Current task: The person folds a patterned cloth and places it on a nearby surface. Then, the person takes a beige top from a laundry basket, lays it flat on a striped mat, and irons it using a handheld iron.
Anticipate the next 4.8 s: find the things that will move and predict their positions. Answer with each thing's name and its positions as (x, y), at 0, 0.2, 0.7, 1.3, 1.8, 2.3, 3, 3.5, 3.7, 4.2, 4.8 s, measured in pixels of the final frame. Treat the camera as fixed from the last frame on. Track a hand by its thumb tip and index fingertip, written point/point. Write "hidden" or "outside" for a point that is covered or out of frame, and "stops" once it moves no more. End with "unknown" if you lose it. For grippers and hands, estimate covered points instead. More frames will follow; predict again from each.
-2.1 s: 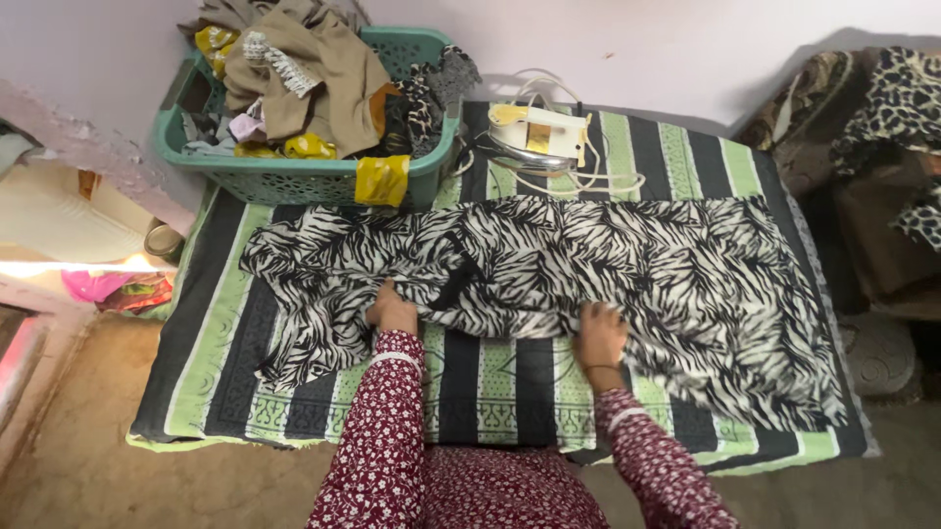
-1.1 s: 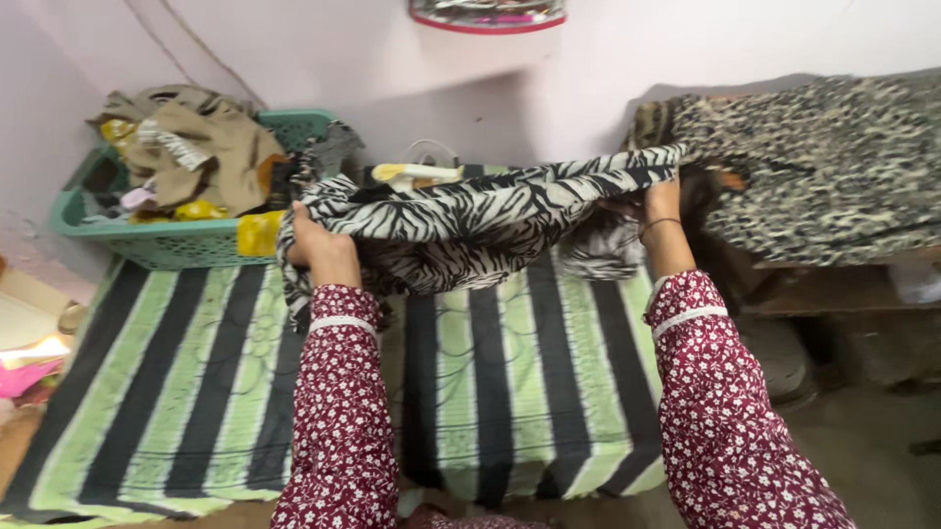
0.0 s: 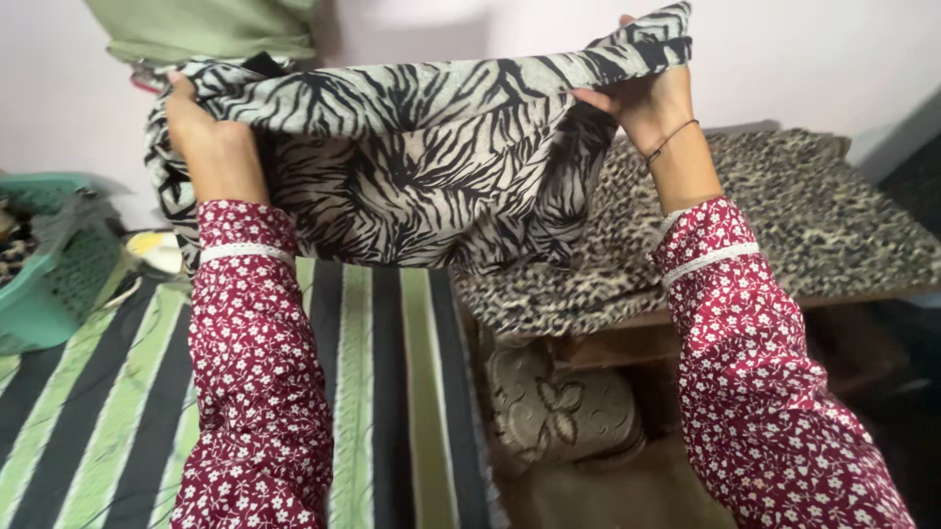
zebra-print garment: (419, 154) (493, 117) (629, 80) (699, 78) (726, 151) (708, 212) (719, 220) (695, 241) (698, 245) (753, 236) (775, 237)
left hand: (176, 64)/(198, 56) (260, 38)/(275, 36) (426, 15)/(434, 22) (529, 39)/(529, 20) (566, 163)/(549, 167) (567, 248)/(548, 261) (573, 261)/(559, 271) (577, 284)/(559, 297) (560, 276)/(537, 309) (532, 307)/(516, 313) (540, 277)/(541, 272)
right hand: (654, 25)/(618, 20) outside outside outside outside outside outside outside outside (727, 260)/(720, 248) (619, 312)/(610, 277)

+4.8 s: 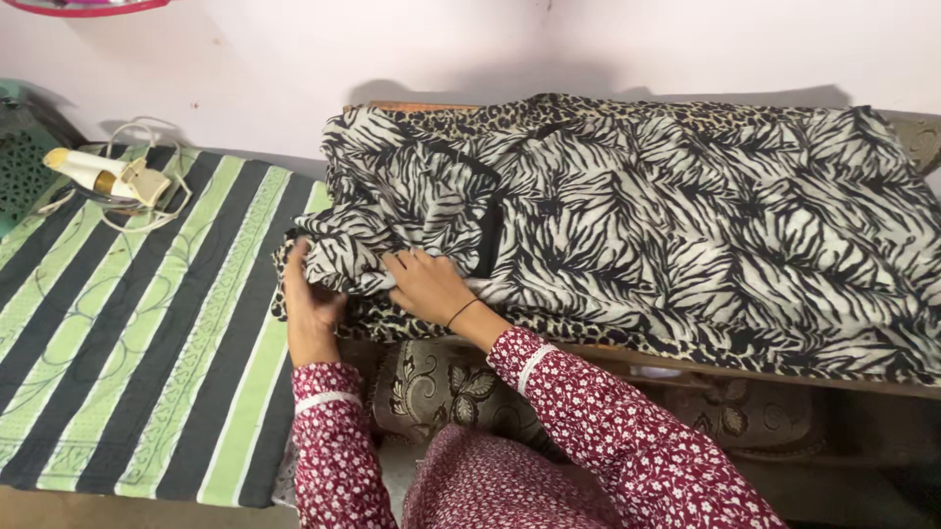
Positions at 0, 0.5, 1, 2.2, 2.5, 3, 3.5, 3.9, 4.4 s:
zebra-print garment: (610, 228) (595, 229) (599, 208) (580, 219) (585, 224) (596, 230) (608, 228) (606, 231) (623, 221)
left hand: (299, 245)/(316, 238) (283, 304)/(264, 311) (304, 141)/(297, 137) (379, 126)/(368, 92) (431, 122)/(441, 95) (556, 119)/(549, 109) (553, 109)/(544, 100) (560, 115)/(544, 106) (567, 109)/(571, 74)
right hand: (389, 295)/(387, 254) (374, 328)/(385, 295) (450, 168)/(455, 166) (489, 111)/(506, 110) (555, 112)/(572, 111) (605, 139)/(618, 127) (630, 120)/(648, 108) (696, 142)/(717, 125) (736, 122)/(755, 101)

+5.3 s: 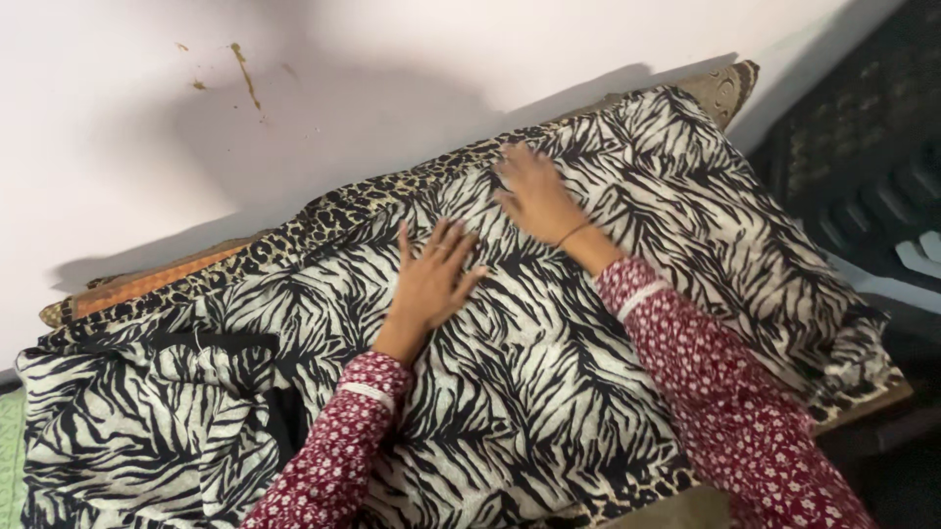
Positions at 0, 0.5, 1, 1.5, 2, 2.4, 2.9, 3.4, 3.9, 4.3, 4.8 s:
left hand: (486, 268)/(475, 229) (444, 292)/(424, 253) (530, 440)/(500, 374) (551, 487)/(524, 421) (538, 499)/(516, 451) outside outside outside unknown
right hand: (504, 194)/(506, 165) (613, 204)/(646, 183) (663, 334)/(689, 300) (785, 331)/(849, 331) (635, 389)/(680, 346) (551, 430)/(591, 361) outside outside outside outside outside

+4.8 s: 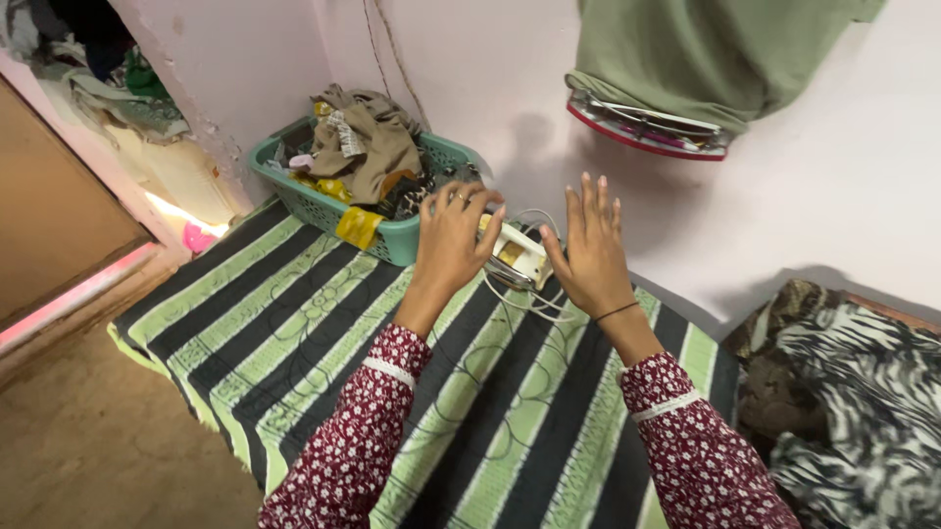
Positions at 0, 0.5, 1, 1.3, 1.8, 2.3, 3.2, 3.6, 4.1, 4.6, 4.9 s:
beige top with white lace: (368, 150) (368, 150) (368, 150) (386, 166) (398, 181) (372, 161) (396, 185) (386, 169) (391, 168) (399, 192) (378, 187)
left hand: (501, 215)/(498, 201) (379, 196)/(381, 186) (340, 176)/(340, 165) (365, 167)/(364, 146) (360, 163)/(346, 159) (403, 164)/(406, 167) (379, 186)/(385, 179) (415, 214)/(416, 200) (408, 221)/(417, 207) (381, 168)/(393, 148) (352, 162)/(361, 138)
right hand: (544, 230)/(574, 186) (417, 216)/(436, 188) (400, 207)/(416, 194) (400, 204)/(413, 191) (399, 211)/(412, 202) (404, 207)/(426, 181) (467, 208)/(481, 221) (426, 231)/(435, 212) (433, 226)/(426, 214) (444, 229)/(439, 219) (376, 250)/(372, 250)

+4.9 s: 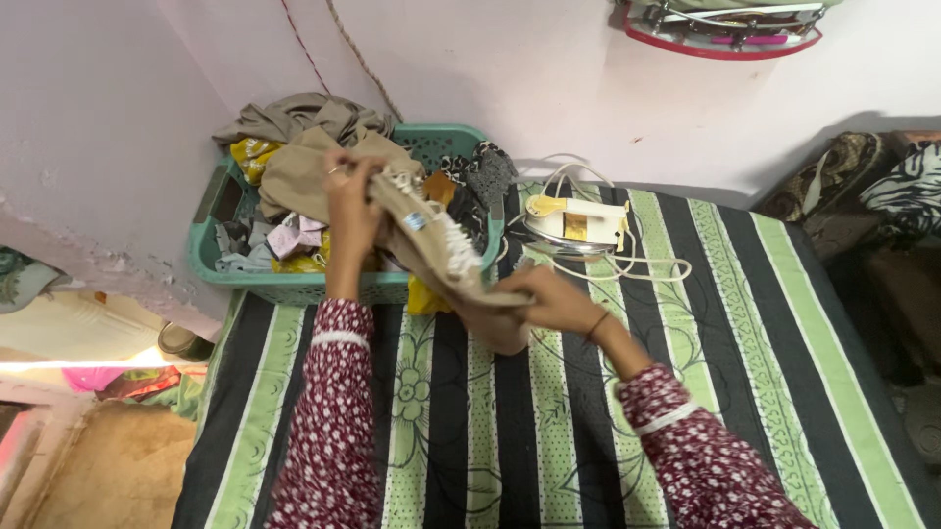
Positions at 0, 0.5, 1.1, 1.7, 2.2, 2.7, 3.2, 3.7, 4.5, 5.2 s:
beige top with white lace: (390, 213) (372, 233) (371, 239) (441, 211) (451, 224) (393, 224) (387, 243) (434, 280) (410, 280) (418, 286)
left hand: (372, 199)/(377, 162) (356, 320)/(324, 302) (392, 298)/(384, 277) (477, 261)/(469, 234) (493, 243)/(493, 224) (372, 264)/(374, 222) (256, 260)/(251, 231) (321, 289)/(323, 278) (463, 402)/(452, 377) (431, 393)/(429, 380)
right hand: (499, 304)/(487, 306) (384, 328)/(392, 332) (398, 281)/(376, 265) (465, 277)/(465, 251) (472, 247)/(443, 225) (432, 210)/(411, 202) (514, 150)/(502, 147) (566, 162)/(560, 158) (498, 339)/(496, 332) (493, 375)/(493, 369)

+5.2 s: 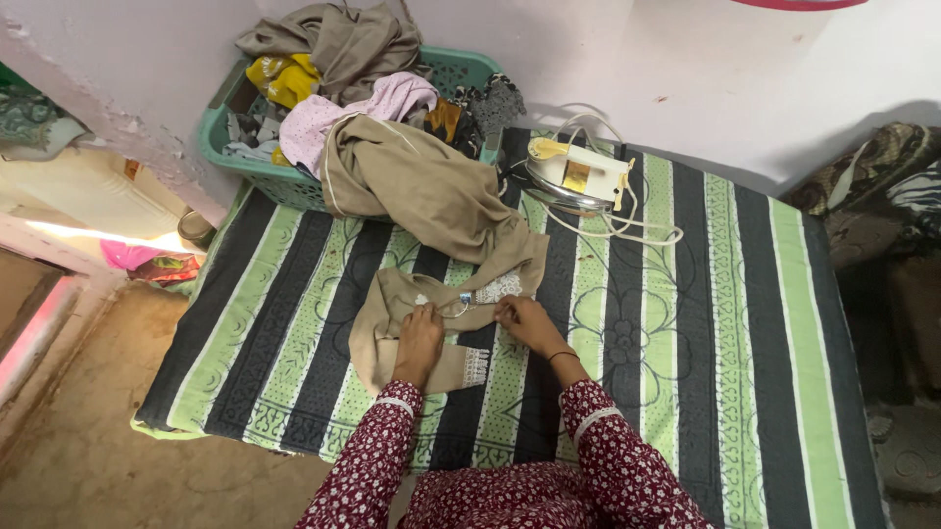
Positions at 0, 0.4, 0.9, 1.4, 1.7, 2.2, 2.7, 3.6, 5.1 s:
beige top with white lace: (438, 217) (437, 215) (437, 212) (446, 211) (464, 211) (595, 207) (797, 213) (507, 292) (452, 190)
left hand: (437, 325)/(437, 313) (463, 263)/(456, 260) (497, 251)/(483, 218) (445, 235)/(471, 199) (424, 214)/(439, 166) (536, 242)/(540, 220) (640, 237)/(652, 202) (364, 268)/(360, 258) (272, 99)/(242, 75)
right hand: (499, 318)/(500, 313) (491, 313)/(512, 273) (491, 260)/(530, 247) (529, 262)/(532, 242) (574, 219)/(565, 204) (754, 177)/(719, 140) outside/(924, 164) (550, 303)/(554, 289) (677, 230)/(706, 217)

